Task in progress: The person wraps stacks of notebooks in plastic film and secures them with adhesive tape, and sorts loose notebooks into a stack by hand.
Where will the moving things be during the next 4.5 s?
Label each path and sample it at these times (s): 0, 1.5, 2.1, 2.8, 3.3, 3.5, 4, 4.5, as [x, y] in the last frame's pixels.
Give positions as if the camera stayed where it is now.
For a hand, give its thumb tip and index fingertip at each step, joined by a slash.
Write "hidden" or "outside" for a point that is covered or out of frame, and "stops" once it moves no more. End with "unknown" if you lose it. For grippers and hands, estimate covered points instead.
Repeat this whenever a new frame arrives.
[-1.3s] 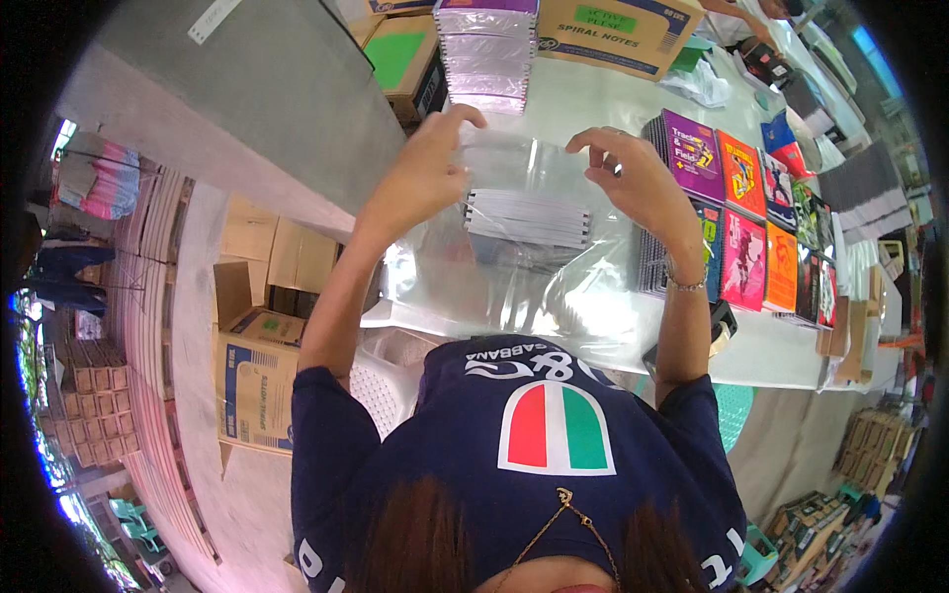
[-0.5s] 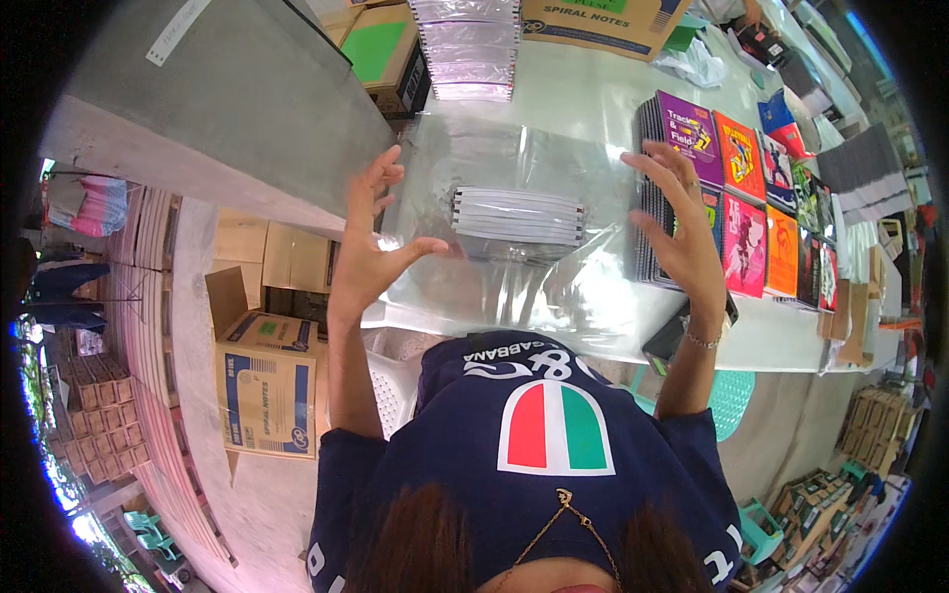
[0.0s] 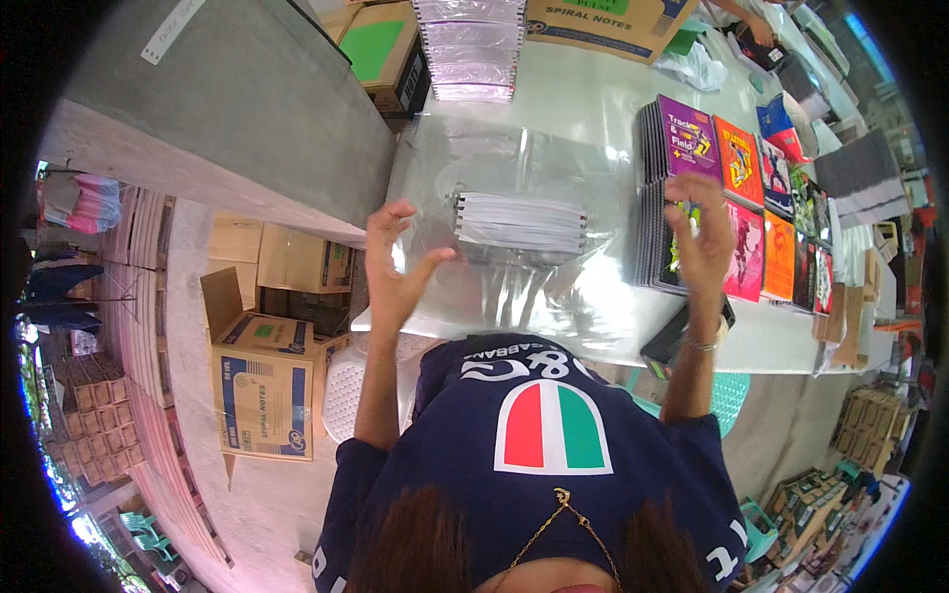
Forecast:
left hand: [449, 251]/[404, 204] [501, 257]/[479, 209] [517, 255]/[508, 235] [499, 256]/[500, 237] [518, 243]/[505, 224] [520, 235]/[506, 218] [510, 191]/[503, 166] [521, 194]/[530, 166]
right hand: [662, 212]/[672, 193] [542, 271]/[555, 229] [549, 271]/[547, 229] [537, 259]/[539, 234] [542, 237]/[548, 226] [547, 220]/[573, 174] [542, 216]/[541, 198] [537, 205]/[533, 197]

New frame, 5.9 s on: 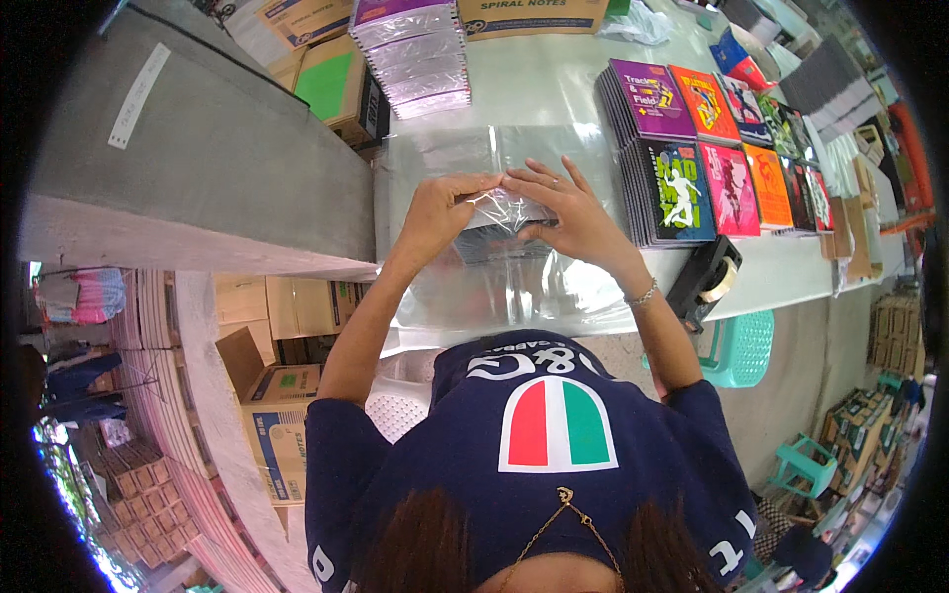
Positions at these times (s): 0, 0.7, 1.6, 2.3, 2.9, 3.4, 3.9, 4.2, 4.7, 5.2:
plastic-wrapped notebook stack: [501, 221] [508, 215] [528, 224] [531, 221] [534, 219] [530, 221] [527, 222] [529, 219] [528, 220] [504, 213]
strip of clear tape: hidden hidden hidden [684, 333] [532, 250] [522, 246] [516, 247] [515, 239] [516, 239] hidden
left hand: [484, 197]/[495, 179] [491, 229]/[509, 195] [505, 240]/[536, 208] unknown
right hand: [530, 222]/[509, 181] [527, 229]/[515, 203] [707, 316]/[701, 313] [682, 341]/[675, 341] [535, 250]/[534, 262] [519, 249]/[523, 266] [517, 252]/[522, 256] [518, 239]/[531, 248] [517, 242]/[592, 225] [599, 209]/[572, 199]

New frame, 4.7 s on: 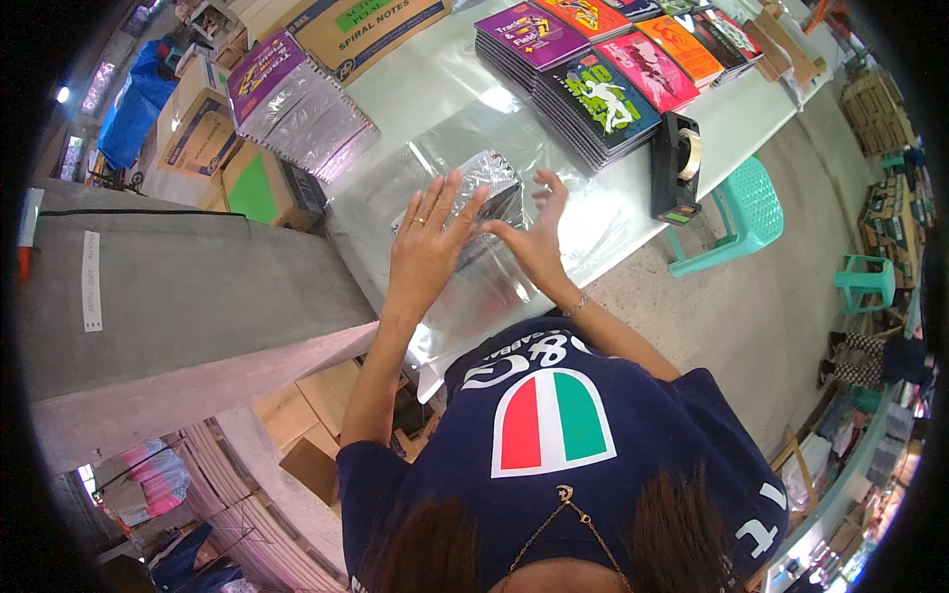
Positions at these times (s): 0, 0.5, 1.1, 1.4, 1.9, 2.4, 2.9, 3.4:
plastic-wrapped notebook stack: [476, 200] [457, 209] [492, 256] [273, 78] [237, 83] [243, 77] stops
purple Track & Field notebook: [532, 34] [532, 34] [532, 34] [532, 34] [532, 34] [532, 34] [506, 33] [562, 12]
left hand: [471, 228]/[486, 189] [375, 237]/[397, 228] [455, 272]/[455, 259] [233, 129]/[239, 113] [203, 111]/[222, 100] [299, 170]/[296, 164] [475, 46]/[470, 64] [518, 24]/[501, 15]
right hand: [482, 227]/[540, 172] [536, 154]/[511, 161] [528, 224]/[528, 196] [333, 25]/outside [253, 53]/[259, 53] [429, 93]/[421, 93] [797, 188]/[786, 179] [810, 231]/[805, 227]

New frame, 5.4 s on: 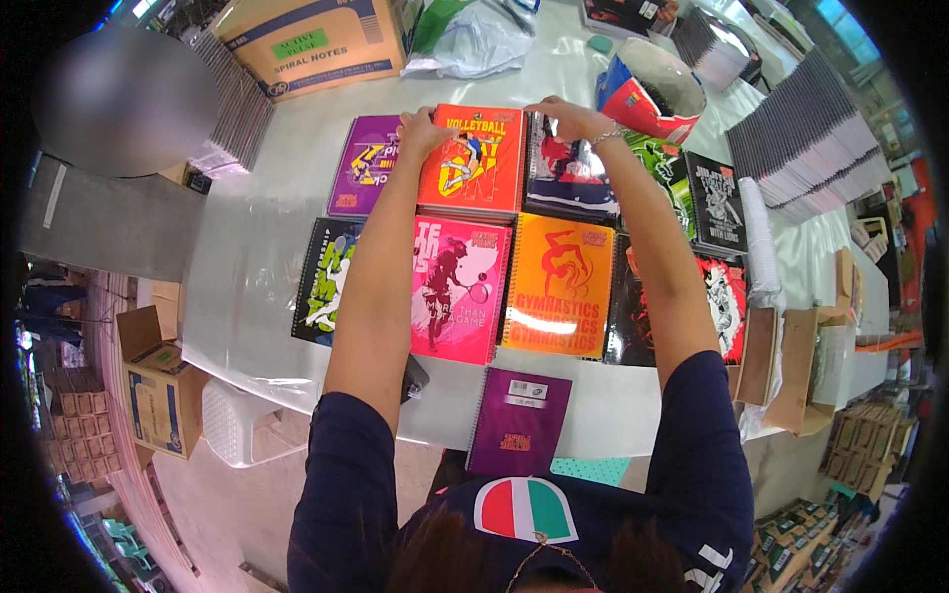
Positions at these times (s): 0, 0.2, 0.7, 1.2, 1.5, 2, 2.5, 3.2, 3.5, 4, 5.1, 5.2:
orange-red volleyball notebook: [473, 159] [461, 160] [431, 137] [354, 346] [531, 412] [531, 412] [531, 412] hidden hidden hidden hidden hidden
navy and white sports notebook: [569, 166] [559, 165] [560, 167] [646, 360] [617, 391] [580, 426] [580, 426] hidden hidden hidden hidden hidden
green soccer notebook: [666, 175] [666, 175] [666, 175] [666, 175] [666, 175] [640, 179] [665, 191] [576, 436] stops
black jiu-jitsu notebook: [718, 203] [718, 203] [718, 203] [718, 203] [718, 203] [705, 198] [798, 257] [482, 426] [482, 426] [482, 426] hidden hidden
red and white baseball notebook: [724, 308] [724, 308] [724, 308] [724, 308] [724, 308] [724, 308] [724, 308] [712, 301] [759, 339] [558, 495] stops
black basketball notebook: [632, 304] [632, 304] [632, 304] [632, 304] [632, 304] [632, 304] [632, 304] [632, 304] [649, 297] [590, 409] [571, 446] [571, 446]
left hand: [453, 135]/[425, 109] [446, 129]/[419, 105] [403, 103]/[379, 92] [242, 386]/[225, 331] [512, 383]/[465, 326] [620, 160]/[596, 111] [644, 86]/[627, 57] [633, 278]/[604, 225] [644, 246]/[627, 211] [559, 327]/[539, 291] [431, 208]/[413, 189] [453, 227]/[433, 190]
right hand: [552, 135]/[516, 109] [547, 135]/[520, 107] [561, 153]/[516, 128] [665, 379]/[686, 338] [652, 378]/[691, 359] [718, 228]/[733, 231] [847, 289]/[855, 280] [722, 338]/[733, 333] [790, 372]/[801, 362] [676, 344]/[672, 324] [655, 375]/[651, 359] [631, 400]/[629, 387]

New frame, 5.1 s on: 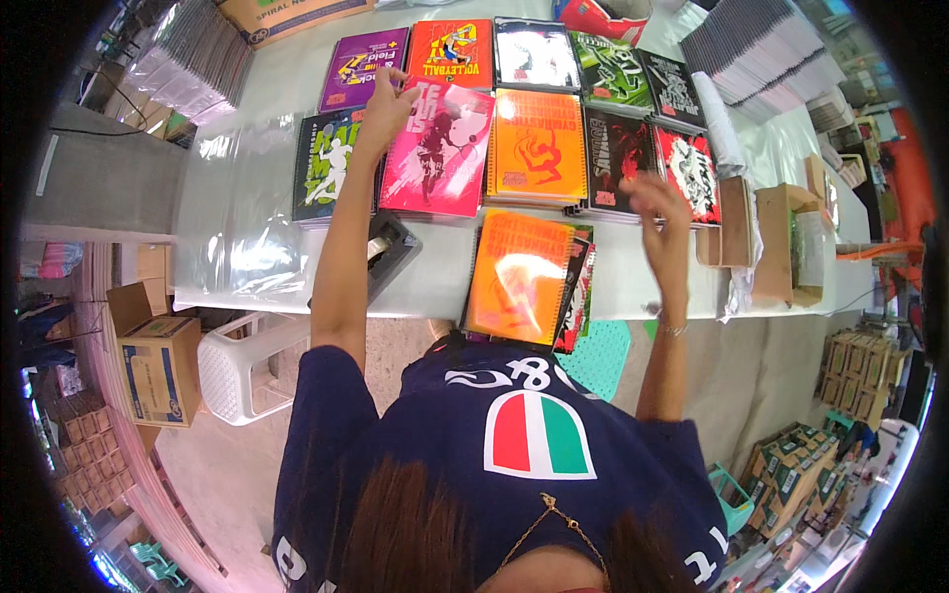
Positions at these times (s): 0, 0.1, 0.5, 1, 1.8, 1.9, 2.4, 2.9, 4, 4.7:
orange gymnastics notebook: [520, 277] [520, 277] [520, 277] [520, 277] [520, 277] [520, 277] [476, 271] [320, 268] hidden hidden
pink tennis notebook: [439, 148] [457, 147] [515, 287] [515, 287] [515, 287] [515, 287] [501, 272] [370, 286] hidden hidden
dark blue badminton notebook: [326, 165] [326, 165] [332, 164] [399, 207] [527, 291] [526, 290] [545, 311] [472, 321] [231, 238] [238, 255]
left hand: [419, 88]/[402, 77] [443, 80]/[424, 58] [310, 168]/[279, 169] [465, 251]/[461, 224] [515, 269]/[493, 230] [488, 259]/[459, 235] [509, 279]/[487, 256] [426, 327]/[395, 220] [205, 250]/[201, 204] [202, 258]/[187, 204]
right hand: [636, 202]/[628, 183] [619, 244]/[615, 231] [607, 290]/[605, 276] [595, 296]/[600, 283] [600, 278]/[586, 287] [599, 282]/[584, 289] [567, 314]/[567, 298] [518, 338]/[521, 299] [242, 245]/[259, 189] [262, 257]/[264, 237]

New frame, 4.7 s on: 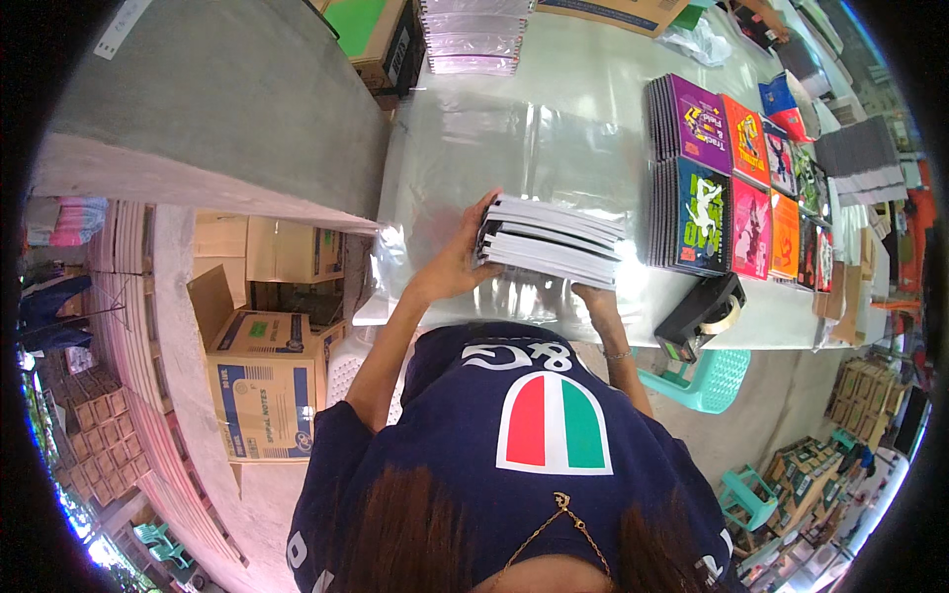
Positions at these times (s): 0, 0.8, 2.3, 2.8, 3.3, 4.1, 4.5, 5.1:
dark blue badminton notebook: [547, 271] [549, 276] [539, 264] [541, 278] [543, 285] [543, 226] [535, 199] [532, 200]
left hand: [503, 270]/[490, 187] [503, 275]/[487, 192] [495, 268]/[474, 215] [486, 274]/[471, 227] [483, 283]/[482, 243] [505, 237]/[484, 193] [506, 196]/[504, 194] [505, 201]/[496, 188]
right hand: [574, 278]/[574, 254] [566, 281]/[598, 247] [560, 271]/[560, 253] [573, 279]/[569, 257] [569, 280]/[569, 244] [574, 249]/[582, 214] [574, 213]/[562, 207] [567, 211]/[570, 204]

